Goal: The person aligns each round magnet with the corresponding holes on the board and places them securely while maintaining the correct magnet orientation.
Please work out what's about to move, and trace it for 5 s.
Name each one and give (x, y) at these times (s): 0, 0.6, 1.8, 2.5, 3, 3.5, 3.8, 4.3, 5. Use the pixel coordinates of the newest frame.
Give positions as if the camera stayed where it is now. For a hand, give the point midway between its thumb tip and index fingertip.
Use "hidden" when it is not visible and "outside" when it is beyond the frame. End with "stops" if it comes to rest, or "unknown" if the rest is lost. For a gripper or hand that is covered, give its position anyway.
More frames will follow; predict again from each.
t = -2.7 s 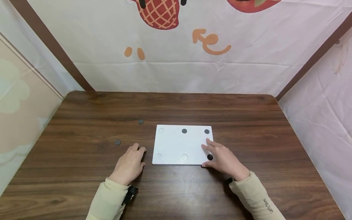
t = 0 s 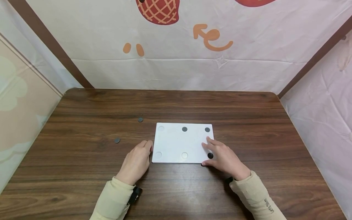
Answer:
round dark gray magnet: hidden (157, 152) (175, 152) (185, 152) (186, 155) stops
left hand: (142, 152) (150, 153) (167, 152) (175, 153) (177, 154) stops

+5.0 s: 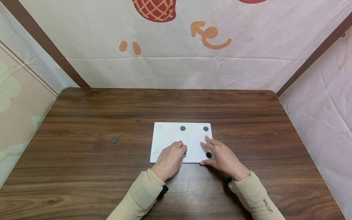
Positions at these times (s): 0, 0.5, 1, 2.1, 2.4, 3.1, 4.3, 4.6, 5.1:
left hand: (177, 154) (166, 150) (156, 148) (135, 143) (125, 141) (115, 141) (110, 140) (108, 141) (108, 142)

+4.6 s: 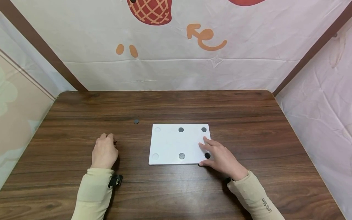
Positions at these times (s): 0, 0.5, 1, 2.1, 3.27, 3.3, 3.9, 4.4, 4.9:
round dark gray magnet: (115, 143) hidden hidden hidden hidden hidden (151, 150) (154, 153) (156, 156)
left hand: (106, 144) (106, 145) (107, 145) (117, 143) (136, 147) (137, 147) (144, 150) (147, 152) (150, 155)

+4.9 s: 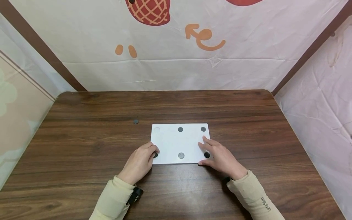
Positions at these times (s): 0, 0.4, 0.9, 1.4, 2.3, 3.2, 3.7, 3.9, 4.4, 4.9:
left hand: (149, 154) (149, 154) (149, 155) (150, 156) (150, 156) (149, 156) (150, 156) (149, 154) (145, 146) (139, 141)

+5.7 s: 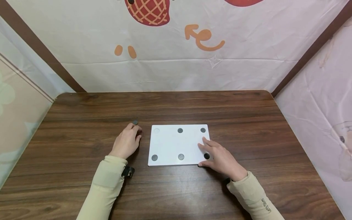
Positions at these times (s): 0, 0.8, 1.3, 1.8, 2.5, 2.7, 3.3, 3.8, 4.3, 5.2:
round dark gray magnet: (135, 122) hidden hidden (136, 124) (137, 125) (137, 126) (140, 125) (145, 127) (150, 127) (156, 129)
left hand: (134, 133) (132, 124) (131, 123) (130, 124) (130, 125) (130, 126) (133, 125) (138, 126) (142, 126) (149, 128)

